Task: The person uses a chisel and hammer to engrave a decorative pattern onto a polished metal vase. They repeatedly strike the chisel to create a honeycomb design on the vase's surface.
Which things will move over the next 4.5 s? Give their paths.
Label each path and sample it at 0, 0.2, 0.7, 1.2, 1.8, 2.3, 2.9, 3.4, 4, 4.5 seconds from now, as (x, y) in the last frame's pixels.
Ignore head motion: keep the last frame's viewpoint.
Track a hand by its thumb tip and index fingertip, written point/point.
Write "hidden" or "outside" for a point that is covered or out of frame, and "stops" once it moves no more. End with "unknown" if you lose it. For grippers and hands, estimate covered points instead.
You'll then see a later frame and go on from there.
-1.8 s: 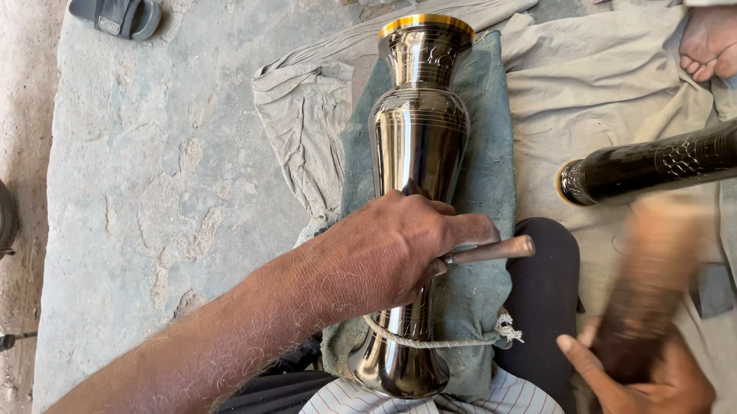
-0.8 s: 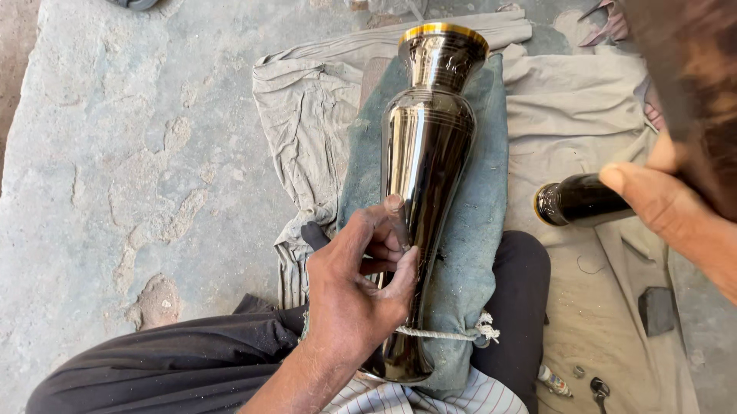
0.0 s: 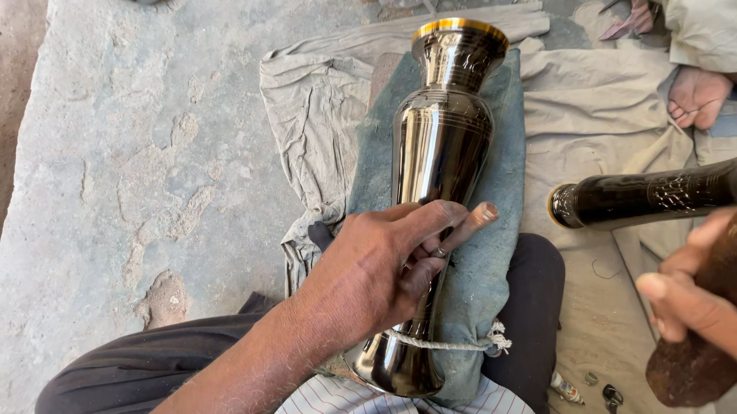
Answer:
small metal chisel: (465, 230) (476, 235) (510, 296) (481, 256) (476, 247) (406, 221) (400, 220) (434, 217) (474, 243) (492, 293)
flat wooden mallet stick: (702, 328) (643, 240) (678, 397) (707, 412) (637, 279) (571, 170) (551, 128) (613, 120) (705, 283) outside
left hand: (426, 266)/(465, 219) (432, 272)/(465, 232) (481, 265)/(529, 273) (430, 251)/(483, 251) (434, 265)/(474, 242) (420, 257)/(410, 209) (418, 258)/(399, 207) (428, 266)/(429, 207) (432, 277)/(464, 230) (448, 272)/(498, 272)
right hand: (628, 286)/(664, 301) (615, 328)/(644, 326) (563, 385)/(598, 362) (562, 389)/(581, 390) (658, 337)/(689, 292) (633, 203)/(640, 181) (600, 191)/(601, 130) (655, 262)/(656, 188) (699, 355)/(725, 333) (668, 379)/(705, 369)

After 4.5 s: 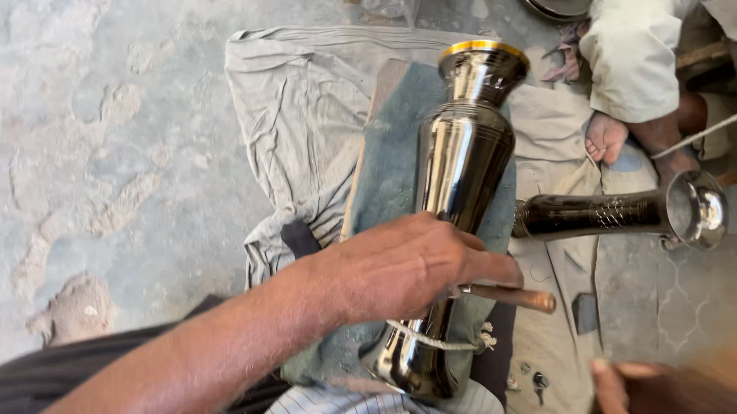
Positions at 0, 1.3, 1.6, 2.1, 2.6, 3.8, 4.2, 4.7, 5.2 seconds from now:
small metal chisel: (509, 296) (402, 231) (401, 231) (401, 241) (448, 232) (506, 332) (447, 251) (397, 257) (430, 258)
flat wooden mallet stick: (691, 389) (533, 72) (507, 116) (613, 70) (612, 114) (613, 360) (704, 338) (510, 153) (499, 202)
left hand: (467, 275)/(513, 276) (429, 261)/(405, 244) (430, 259)/(406, 244) (435, 269)/(408, 256) (448, 283)/(447, 231) (474, 309)/(509, 312) (442, 283)/(461, 232) (429, 282)/(401, 273) (437, 291)/(425, 272)
right hand: (595, 364)/(619, 353) (555, 146)/(543, 120) (567, 130)/(547, 101) (589, 151)/(559, 115) (619, 207)/(601, 179) (600, 345)/(609, 324) (636, 314)/(656, 334) (619, 169)/(603, 122) (587, 204)/(531, 163)

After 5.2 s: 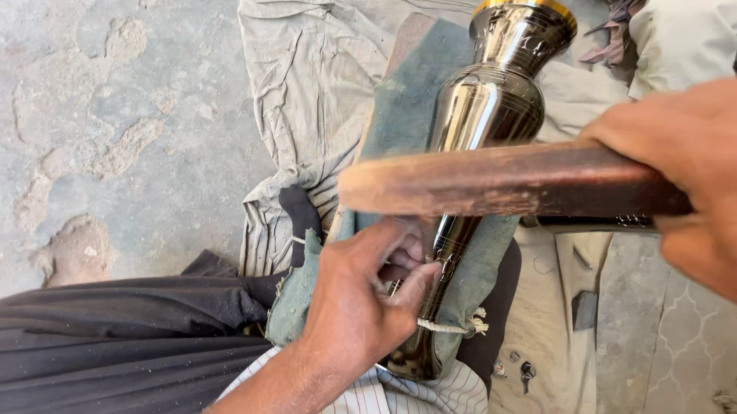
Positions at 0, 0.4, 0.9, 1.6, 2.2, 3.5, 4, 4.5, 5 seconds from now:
small metal chisel: (428, 236) (460, 233) (503, 280) (514, 290) (514, 298) (433, 237) (484, 252) (507, 303) (332, 229)
flat wooden mallet stick: (512, 184) (701, 143) (658, 335) (611, 385) (594, 383) (549, 118) (621, 243) (587, 342) (461, 306)
left hand: (432, 271)/(421, 250) (441, 275)/(455, 227) (439, 286)/(497, 259) (486, 266)/(536, 269) (485, 268)/(524, 273) (434, 279)/(441, 224) (442, 283)/(481, 246) (456, 284)/(501, 281) (368, 250)/(352, 225)
right hand: (610, 197)/(555, 144) (651, 260)/(626, 220) (605, 316)/(620, 322) (544, 366)/(572, 348) (522, 369)/(550, 346) (571, 221)/(588, 218) (542, 285)/(560, 281) (510, 353)/(526, 344) (419, 357)/(425, 337)

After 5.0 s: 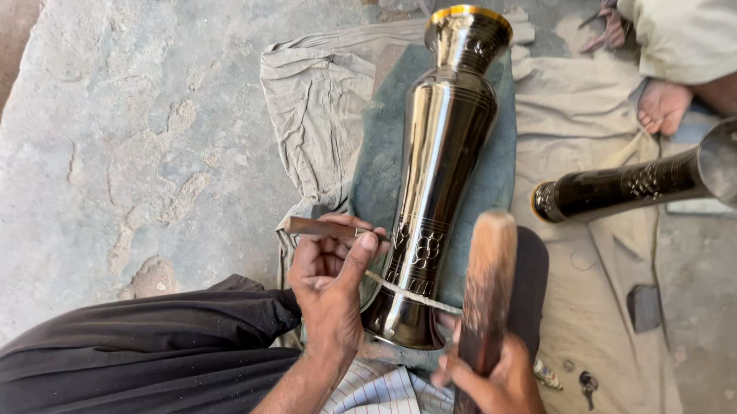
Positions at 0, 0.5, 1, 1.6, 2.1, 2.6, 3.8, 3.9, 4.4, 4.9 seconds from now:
small metal chisel: (334, 230) (432, 232) (477, 243) (485, 264) (448, 216) (389, 215) (476, 241) (485, 255) (492, 240) (490, 239)
flat wooden mallet stick: (486, 305) (585, 289) (685, 312) (654, 327) (729, 143) (567, 83) (720, 239) (697, 265) (667, 258) (677, 297)
left hand: (366, 245)/(352, 226) (418, 262)/(436, 232) (445, 259)/(485, 226) (440, 236)/(502, 243) (424, 251)/(442, 206) (415, 244)/(391, 230) (436, 269)/(471, 226) (431, 266)/(479, 240) (446, 233)/(499, 218) (443, 234)/(495, 219)
right hand: (449, 361)/(453, 340) (537, 365)/(556, 327) (614, 363)/(630, 338) (626, 335)/(650, 334) (688, 293)/(719, 271) (672, 138)/(687, 117) (662, 286)/(685, 264) (643, 302)/(670, 291) (627, 306)/(647, 300) (603, 286)/(629, 261)

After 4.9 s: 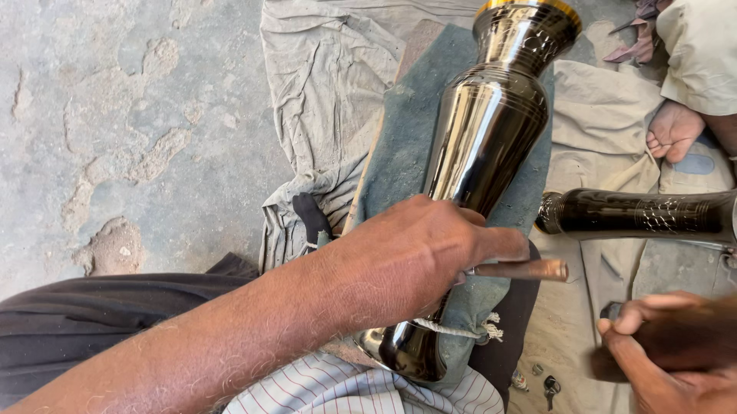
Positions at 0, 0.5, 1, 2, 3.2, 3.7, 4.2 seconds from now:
small metal chisel: (517, 269) (468, 226) (406, 232) (471, 233) (455, 214) (427, 219) (432, 233)
flat wooden mallet stick: (679, 342) (694, 140) (554, 170) (709, 315) (673, 96) (605, 156) (552, 202)
left hand: (464, 254)/(526, 247) (433, 270)/(453, 220) (434, 264)/(407, 215) (450, 275)/(464, 219) (447, 267)/(457, 200) (446, 254)/(426, 226) (446, 250)/(434, 229)
right hand: (605, 318)/(637, 297) (654, 257)/(665, 223) (667, 208)/(667, 177) (675, 266)/(688, 257) (654, 227)/(676, 198) (653, 190)/(669, 161) (654, 227)/(671, 203)

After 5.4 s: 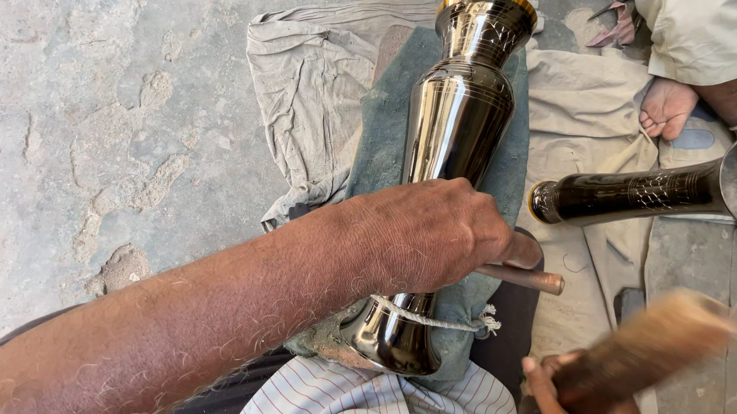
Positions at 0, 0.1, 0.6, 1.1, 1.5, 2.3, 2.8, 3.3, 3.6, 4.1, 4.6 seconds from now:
small metal chisel: (518, 277) (519, 282) (519, 259) (479, 218) (450, 191) (516, 255) (511, 239) (459, 195) (409, 197) (389, 217) (362, 248)
flat wooden mallet stick: (639, 354) (651, 377) (642, 314) (681, 231) (625, 272) (669, 345) (685, 363) (616, 135) (639, 32) (486, 86) (567, 140)
left hand: (502, 252)/(541, 257) (497, 260)/(535, 268) (462, 233)/(521, 229) (435, 253)/(468, 210) (440, 239)/(456, 181) (485, 243)/(541, 235) (462, 226)/(519, 211) (431, 241)/(453, 183) (426, 236)/(410, 200) (419, 242)/(386, 204) (410, 244)/(367, 211)
right hand: (534, 362)/(556, 359) (543, 362)/(559, 365) (590, 351)/(608, 336) (648, 307)/(681, 295) (567, 329)/(577, 308) (553, 358)/(579, 354) (619, 328)/(648, 315) (626, 188)/(649, 152) (617, 120)/(627, 78) (622, 114)/(613, 82) (643, 204)/(665, 117)

